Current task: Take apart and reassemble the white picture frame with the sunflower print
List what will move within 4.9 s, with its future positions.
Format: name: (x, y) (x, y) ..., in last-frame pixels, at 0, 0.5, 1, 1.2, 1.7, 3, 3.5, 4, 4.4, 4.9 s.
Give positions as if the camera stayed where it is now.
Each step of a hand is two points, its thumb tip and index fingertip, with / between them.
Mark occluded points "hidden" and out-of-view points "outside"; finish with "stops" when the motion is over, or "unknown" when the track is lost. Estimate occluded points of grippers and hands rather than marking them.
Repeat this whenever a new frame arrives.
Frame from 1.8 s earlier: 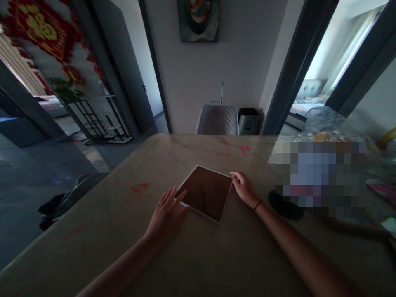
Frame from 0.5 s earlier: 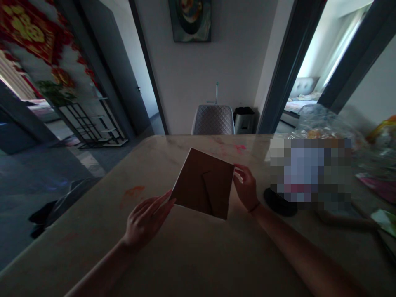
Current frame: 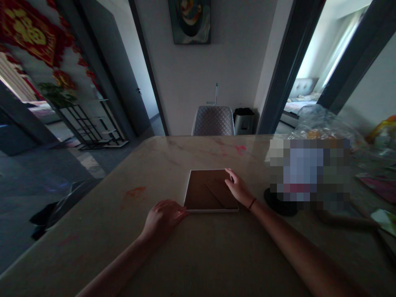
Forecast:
white picture frame with sunflower print: (210, 190) (210, 189) (210, 189) (208, 188) (201, 179) (205, 184) (208, 181) (210, 175) stops
brown backing board with stand: (210, 189) (210, 189) (210, 189) (208, 188) (201, 178) hidden hidden hidden hidden hidden
left hand: (188, 212)/(184, 212) (170, 200)/(169, 181) (183, 210)/(183, 204) (184, 211)/(183, 211) (182, 208)/(184, 197) (178, 200)/(176, 191) (178, 204)/(177, 199) (165, 193)/(166, 215) (152, 185)/(154, 211) (175, 199)/(172, 185)
right hand: (226, 180)/(224, 169) (233, 181)/(227, 162) (229, 177)/(230, 185) (226, 177)/(228, 185) (218, 174)/(213, 173) (224, 175)/(219, 179) (228, 179)/(232, 172) (241, 165)/(237, 182) (243, 164)/(248, 187) (228, 179)/(229, 176)

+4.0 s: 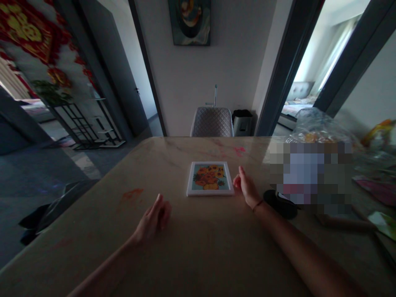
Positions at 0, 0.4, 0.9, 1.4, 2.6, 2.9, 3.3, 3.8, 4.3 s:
white picture frame with sunflower print: (210, 177) (210, 177) (209, 178) (201, 187) (196, 178) (194, 180) (194, 180) (189, 180) (188, 183)
left hand: (163, 195)/(164, 219) (150, 188)/(151, 215) (174, 202)/(171, 187) (185, 212)/(180, 192) (176, 205)/(169, 183) (174, 205)/(165, 182) (174, 201)/(169, 184) (174, 206)/(169, 183) (169, 207)/(180, 190)
right hand: (240, 167)/(236, 185) (242, 166)/(247, 189) (227, 181)/(228, 178) (222, 189)/(221, 190) (219, 187)/(221, 175) (216, 189)/(219, 188) (215, 190)/(219, 190) (206, 196)/(210, 194) (208, 196)/(208, 194)

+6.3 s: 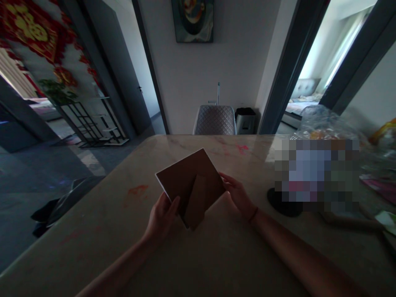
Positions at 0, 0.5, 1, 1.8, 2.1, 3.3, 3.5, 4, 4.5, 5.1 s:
white picture frame with sunflower print: (192, 185) (198, 190) (208, 192) (203, 180) (203, 181) (209, 191) (209, 191) (208, 191) (212, 189) (207, 194)
brown backing board with stand: (192, 185) (198, 190) (208, 192) (203, 180) (203, 181) (209, 191) (209, 191) (208, 191) (212, 189) (207, 194)
left hand: (179, 197)/(178, 195) (174, 194)/(171, 196) (189, 205)/(184, 210) (189, 207)/(177, 184) (190, 208)/(181, 183) (195, 215)/(197, 207) (197, 220)/(197, 209) (201, 224)/(195, 214) (198, 221)/(199, 205) (204, 232)/(197, 216)
right hand: (222, 182)/(218, 173) (229, 177)/(226, 175) (233, 175)/(229, 172) (224, 180)/(223, 172) (224, 180)/(223, 174) (218, 189)/(215, 182) (217, 189)/(214, 183) (218, 189)/(215, 183) (222, 187)/(220, 181) (216, 191)/(214, 185)

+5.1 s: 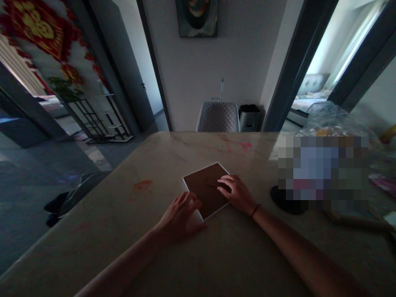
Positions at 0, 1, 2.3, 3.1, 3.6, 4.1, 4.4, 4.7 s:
white picture frame with sunflower print: (209, 190) (208, 190) (211, 188) (211, 186) (206, 192) (207, 195) (204, 196) (207, 203)
brown backing board with stand: (209, 190) (208, 190) (211, 188) (211, 186) (206, 192) (207, 195) (204, 196) (207, 203)
left hand: (206, 226)/(200, 211) (204, 224)/(197, 214) (193, 224)/(200, 208) (195, 218)/(200, 210) (180, 189)/(175, 180) (178, 185)/(175, 190) (178, 184)/(175, 191) (184, 191)/(184, 192)
right hand: (219, 187)/(217, 181) (217, 187)/(215, 183) (219, 186)/(217, 181) (221, 186)/(219, 178) (216, 191)/(213, 185) (215, 193)/(212, 187) (213, 195)/(211, 188) (217, 185)/(217, 190)

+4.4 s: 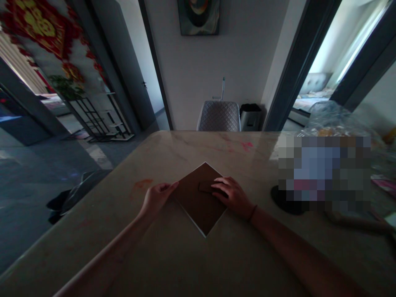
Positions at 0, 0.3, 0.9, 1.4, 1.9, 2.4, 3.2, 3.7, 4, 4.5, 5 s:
white picture frame with sunflower print: (204, 196) (207, 202) (218, 219) (219, 220) (214, 220) (215, 219) (199, 183) (203, 180) (203, 181) (204, 181) (208, 182)
brown backing board with stand: (204, 196) (207, 202) (218, 219) (219, 220) (214, 220) (215, 219) (199, 183) (203, 180) (204, 178) (204, 179) (209, 178)
left hand: (179, 183)/(176, 190) (184, 190)/(184, 191) (192, 195)/(191, 199) (193, 195)/(193, 197) (188, 190)/(189, 189) (205, 246)/(204, 214) (181, 199)/(178, 197) (192, 207)/(186, 196) stops
right hand: (214, 194)/(211, 187) (217, 185)/(217, 189) (225, 177)/(219, 179) (226, 176)/(222, 181) (223, 180)/(223, 182) (224, 176)/(223, 182) (223, 179)/(225, 178) (224, 177)/(225, 177) (226, 174)/(225, 172) (229, 174)/(225, 173) (227, 177)/(230, 182)

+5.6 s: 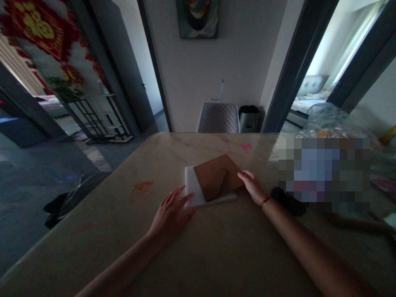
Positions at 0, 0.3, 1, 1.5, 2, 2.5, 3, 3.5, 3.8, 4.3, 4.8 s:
white picture frame with sunflower print: (209, 185) (201, 187) (199, 186) (188, 182) (189, 181) (189, 181) (191, 182) (196, 189) (198, 187) (190, 184) (202, 183)
brown backing board with stand: (218, 176) (211, 179) (224, 171) (238, 176) (235, 176) (240, 171) (246, 177) (244, 172) stops
left hand: (192, 210)/(193, 195) (192, 211)/(194, 200) (191, 208)/(192, 197) (184, 202)/(181, 191) (185, 203)/(182, 192) (184, 204)/(182, 192) (186, 204)/(185, 194) (172, 204)/(183, 197) (181, 202)/(185, 200) (184, 204)/(189, 203) (196, 218)/(208, 208)
right hand: (238, 172)/(238, 174) (230, 177)/(230, 177) (243, 171)/(243, 168) (253, 169)/(261, 165) (222, 186)/(230, 173) (237, 185)/(231, 175) (232, 183)/(232, 176) (235, 181)/(228, 176) (225, 186)/(219, 182) (231, 183)/(232, 180) (231, 185)/(231, 190)

